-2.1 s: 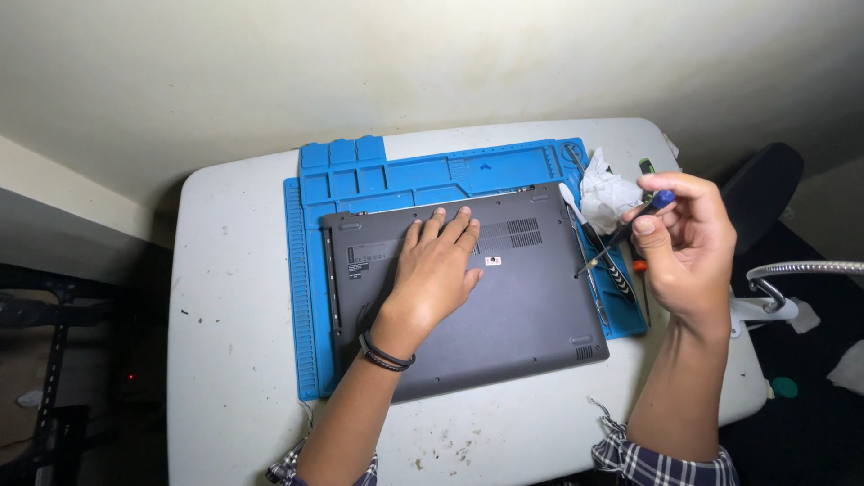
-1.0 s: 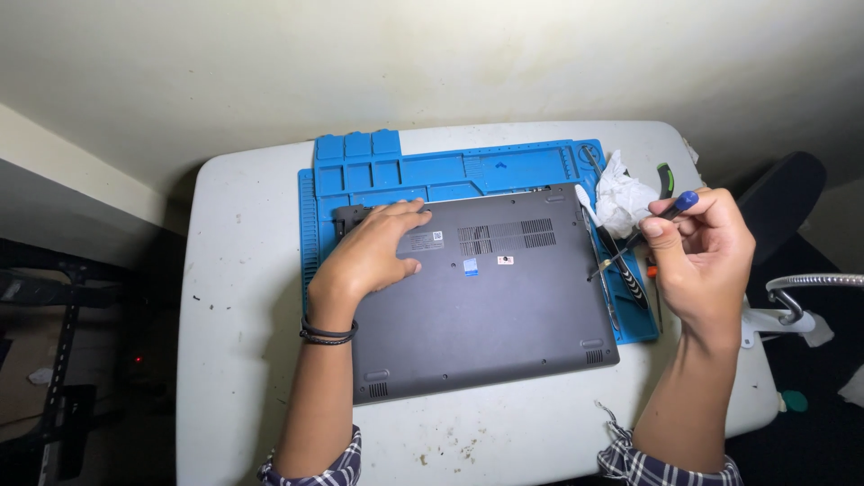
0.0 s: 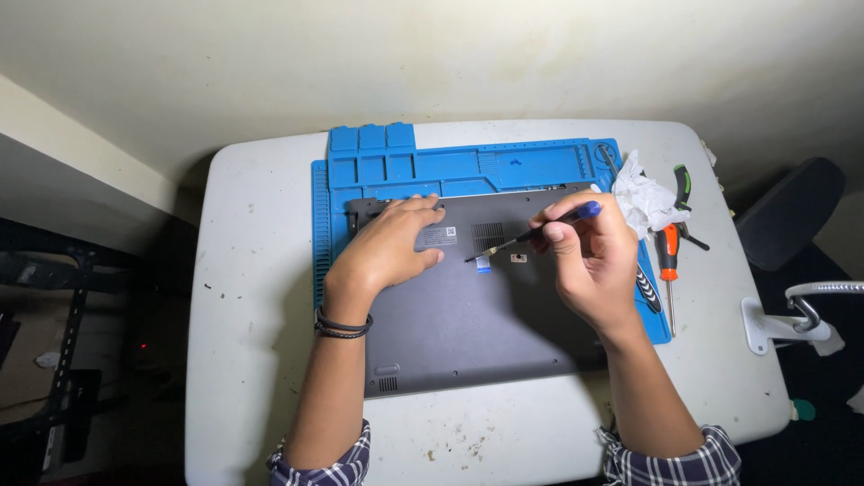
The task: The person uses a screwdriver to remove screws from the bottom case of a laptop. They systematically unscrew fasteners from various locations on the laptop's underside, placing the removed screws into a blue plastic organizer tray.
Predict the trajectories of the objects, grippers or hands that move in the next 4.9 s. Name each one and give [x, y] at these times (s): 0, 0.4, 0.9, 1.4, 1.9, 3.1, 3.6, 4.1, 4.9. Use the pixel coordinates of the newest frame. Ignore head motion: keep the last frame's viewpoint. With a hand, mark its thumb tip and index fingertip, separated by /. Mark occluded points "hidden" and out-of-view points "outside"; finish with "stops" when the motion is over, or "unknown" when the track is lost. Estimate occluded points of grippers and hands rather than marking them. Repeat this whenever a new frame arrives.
blue-capped black precision screwdriver: [532, 235] [518, 236] [501, 210] [494, 211] [500, 214] [498, 216] [500, 208] [495, 215] [485, 213]
left hand: [437, 258]/[441, 214] [439, 254]/[442, 216] [507, 227]/[505, 215] [503, 221]/[503, 233] [499, 222]/[503, 224] [458, 248]/[469, 233] [502, 229]/[497, 215] [501, 232]/[499, 221] [490, 223]/[490, 226]
right hand: [552, 220]/[554, 219] [523, 224]/[520, 225] [499, 194]/[508, 184] [492, 195]/[492, 176] [483, 191]/[498, 191] [491, 198]/[495, 201] [489, 188]/[495, 180] [501, 195]/[502, 192] [482, 196]/[491, 194]

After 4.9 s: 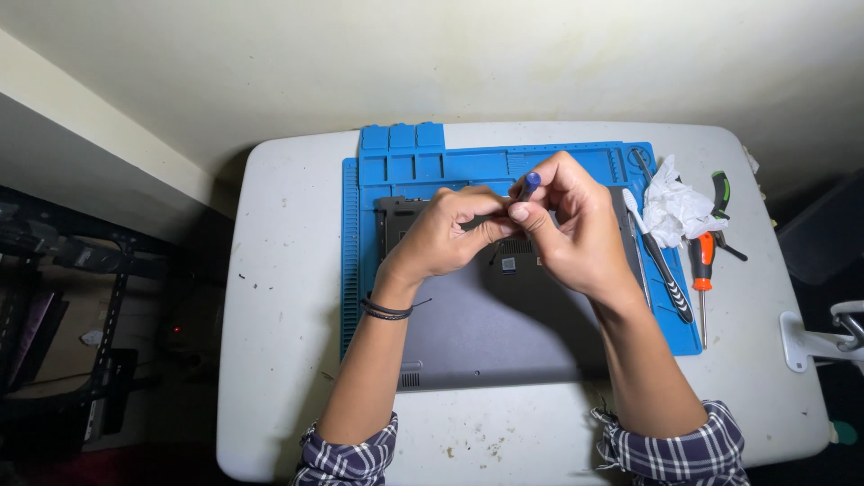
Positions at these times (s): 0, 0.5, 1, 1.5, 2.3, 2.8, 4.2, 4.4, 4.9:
blue-capped black precision screwdriver: [514, 213] [516, 221] [521, 218] [611, 227] [611, 234] [601, 221] [586, 213] stops
left hand: [519, 224]/[519, 227] [522, 237]/[518, 218] [530, 230]/[531, 219] [558, 233]/[576, 223] [606, 248]/[607, 228] [604, 242]/[601, 220] [584, 225]/[591, 222] [591, 238]/[587, 219] [589, 232]/[591, 219]
right hand: [512, 197]/[521, 195] [517, 197]/[514, 195] [525, 192]/[527, 189] [636, 191]/[637, 191] [625, 217]/[618, 210] [613, 201]/[609, 179] [606, 199]/[600, 166] [607, 198]/[606, 182] [606, 202]/[617, 199]

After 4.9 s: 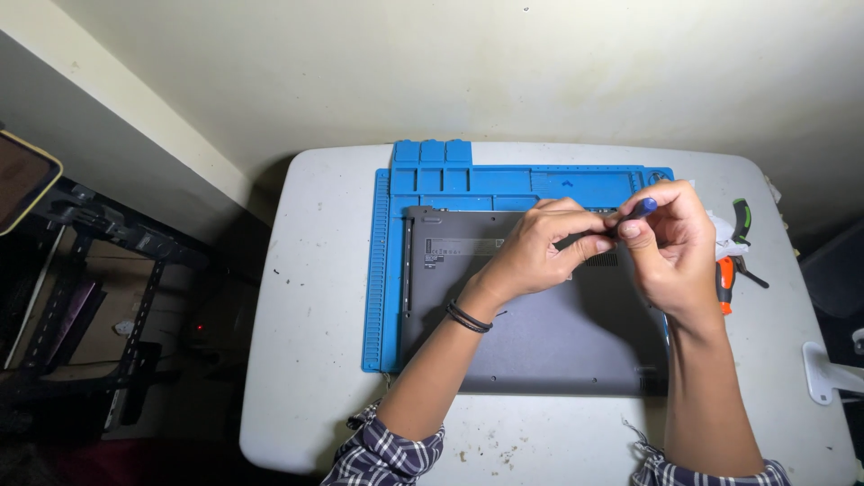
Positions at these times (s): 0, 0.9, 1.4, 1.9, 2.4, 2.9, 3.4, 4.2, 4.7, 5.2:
blue-capped black precision screwdriver: [609, 232] [608, 235] [604, 239] [740, 296] [783, 353] [767, 366] [742, 367] [746, 362] [755, 361] [745, 358]
left hand: [609, 246]/[612, 234] [616, 245]/[613, 241] [609, 246]/[608, 246] [634, 315]/[652, 294] [642, 366]/[644, 323] [627, 348]/[634, 328] [683, 360]/[688, 345] [740, 373]/[731, 357] [739, 367]/[757, 360] [746, 371]/[747, 355]
right hand: [627, 216]/[637, 215] [621, 215]/[619, 215] [614, 214]/[610, 216] [795, 283]/[790, 277] [845, 342]/[831, 340] [822, 355]/[802, 350] [780, 360]/[748, 357] [789, 367]/[773, 354] [811, 371]/[814, 363] [794, 365]/[798, 354]

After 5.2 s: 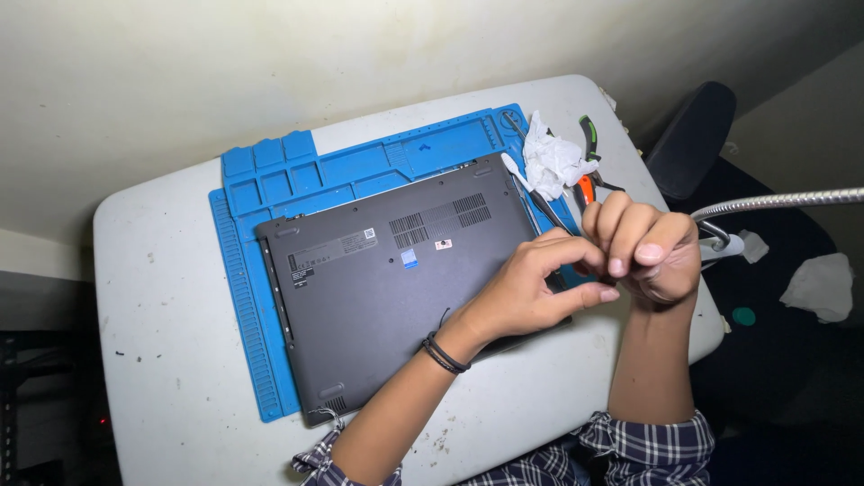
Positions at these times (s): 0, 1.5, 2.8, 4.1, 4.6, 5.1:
blue-capped black precision screwdriver: [606, 279] [588, 264] [583, 261] [526, 294] [522, 309] [519, 305]
left hand: [610, 291]/[609, 275] [590, 284]/[579, 267] [580, 277]/[585, 259] [523, 309]/[522, 293] [523, 325]/[521, 304] [520, 317]/[520, 298]
right hand: [644, 274]/[644, 263] [605, 250]/[600, 238] [604, 238]/[604, 225] [553, 275]/[550, 267] [541, 303]/[536, 298] [529, 306]/[522, 295]

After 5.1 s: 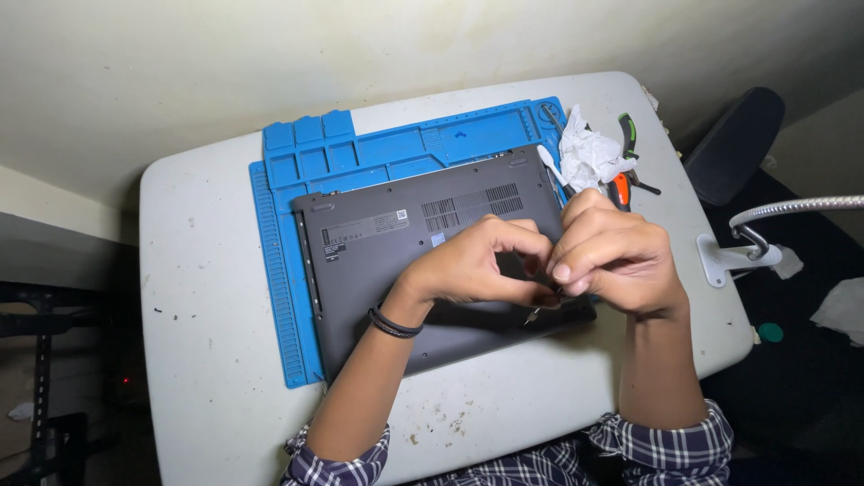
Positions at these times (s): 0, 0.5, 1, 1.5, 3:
blue-capped black precision screwdriver: [555, 290] [545, 282] [547, 274] [545, 272] [552, 289]
right hand: [566, 290]/[559, 280] [549, 273]/[552, 259] [558, 261]/[544, 248] [556, 254]/[548, 239] [557, 279]/[565, 268]

